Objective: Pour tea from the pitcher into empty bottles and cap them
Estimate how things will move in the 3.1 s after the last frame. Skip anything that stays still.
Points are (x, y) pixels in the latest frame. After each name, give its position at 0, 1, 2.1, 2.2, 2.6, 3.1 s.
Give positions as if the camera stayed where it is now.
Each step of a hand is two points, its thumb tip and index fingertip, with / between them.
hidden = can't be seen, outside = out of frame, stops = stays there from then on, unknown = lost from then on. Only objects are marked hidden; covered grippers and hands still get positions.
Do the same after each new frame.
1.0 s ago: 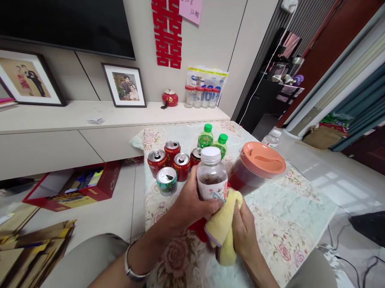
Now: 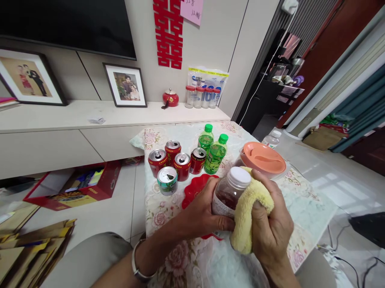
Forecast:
white-capped tea bottle with illustrated label: (227, 198) (211, 178) (229, 195) (230, 195) (220, 185) (212, 178)
yellow cloth: (247, 213) (217, 224) (249, 221) (248, 223) (227, 224) (217, 237)
left hand: (242, 231)/(230, 188) (223, 188)/(211, 167) (234, 219)/(230, 180) (234, 221)/(230, 178) (223, 200)/(221, 166) (211, 189)/(210, 161)
right hand: (253, 198)/(252, 173) (227, 206)/(226, 189) (254, 180)/(242, 173) (248, 180)/(237, 175) (232, 183)/(227, 190) (232, 197)/(215, 196)

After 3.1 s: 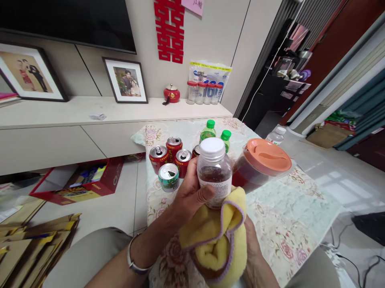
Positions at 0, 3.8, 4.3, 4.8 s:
white-capped tea bottle with illustrated label: (214, 175) (219, 187) (232, 196) (233, 201)
yellow cloth: (219, 236) (246, 251) (280, 237) (268, 234)
left hand: (214, 186)/(213, 158) (238, 200)/(219, 170) (250, 220)/(232, 181) (255, 227)/(233, 184)
right hand: (235, 195)/(218, 194) (247, 236)/(236, 228) (284, 236)/(283, 205) unknown

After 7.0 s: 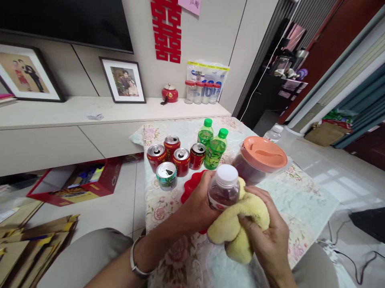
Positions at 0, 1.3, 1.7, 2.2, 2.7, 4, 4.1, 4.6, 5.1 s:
white-capped tea bottle with illustrated label: (223, 192) (225, 189) (223, 188) (225, 188) (230, 192) (226, 188) (226, 188) (232, 192) (235, 199)
yellow cloth: (240, 222) (241, 225) (228, 227) (239, 219) (249, 227) (242, 220) (243, 219) (241, 222) (265, 226)
left hand: (241, 219)/(226, 177) (239, 203)/(222, 174) (224, 193)/(221, 175) (230, 196)/(222, 178) (243, 214)/(229, 181) (236, 200)/(223, 175) (238, 202)/(223, 175) (226, 195)/(227, 183) (244, 222)/(236, 185)
right hand: (242, 209)/(244, 191) (245, 220)/(246, 199) (236, 233)/(229, 205) (245, 220)/(241, 198) (253, 213)/(251, 195) (254, 217)/(245, 196) (255, 215)/(247, 195) (245, 207)/(254, 202) (271, 196)/(266, 189)

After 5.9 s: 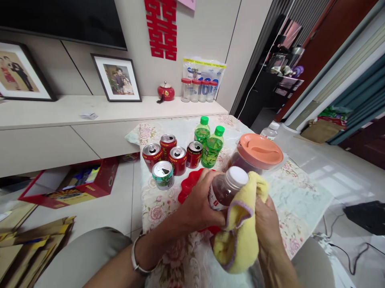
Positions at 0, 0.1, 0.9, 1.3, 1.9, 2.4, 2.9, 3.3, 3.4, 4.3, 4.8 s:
white-capped tea bottle with illustrated label: (224, 190) (223, 186) (216, 175) (220, 177) (225, 184) (210, 176) (211, 176) (204, 170) (204, 170) (198, 176) (200, 176)
yellow cloth: (241, 226) (236, 226) (225, 228) (228, 224) (245, 211) (222, 225) (223, 217) (206, 228) (200, 228) (215, 232) (217, 233)
left hand: (231, 217)/(228, 178) (231, 211)/(226, 176) (222, 191)/(220, 164) (223, 198)/(223, 164) (239, 217)/(227, 173) (218, 180)/(213, 165) (221, 185)/(213, 165) (215, 174)/(204, 161) (215, 175)/(204, 164) (209, 170)/(201, 166) unknown
right hand: (245, 184)/(242, 184) (239, 188)/(235, 187) (234, 200)/(232, 191) (236, 203)/(235, 187) (244, 205)/(261, 175) (227, 222)/(225, 200) (230, 213)/(231, 191) (213, 229)/(206, 213) (211, 231)/(199, 217) (219, 225)/(218, 210) (229, 208)/(221, 199)

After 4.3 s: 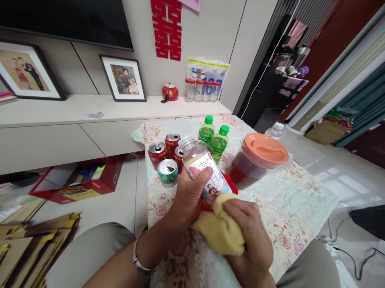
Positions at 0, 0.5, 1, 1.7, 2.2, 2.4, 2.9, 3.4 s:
white-capped tea bottle with illustrated label: (204, 173) (206, 173) (208, 174) (206, 173) (214, 177) (216, 177) (218, 184) (217, 183)
yellow cloth: (221, 228) (222, 230) (218, 239) (215, 241) (232, 225) (225, 229) (241, 233) (238, 243)
right hand: (223, 222)/(223, 206) (234, 206)/(225, 197) (220, 220)/(224, 214) (212, 232)/(218, 219) (235, 221)/(240, 199) (230, 233)/(225, 212) (245, 224)/(240, 209) (238, 244)/(229, 229)

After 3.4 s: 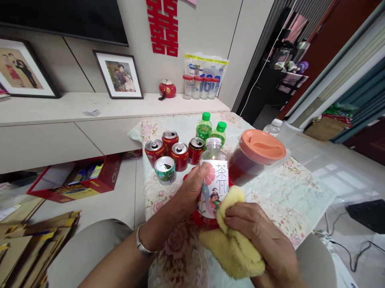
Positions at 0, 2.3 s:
white-capped tea bottle with illustrated label: (214, 180) (217, 188)
yellow cloth: (233, 239) (233, 213)
left hand: (214, 163)/(217, 169) (220, 173)/(220, 179)
right hand: (234, 240)/(225, 226) (237, 212)/(225, 199)

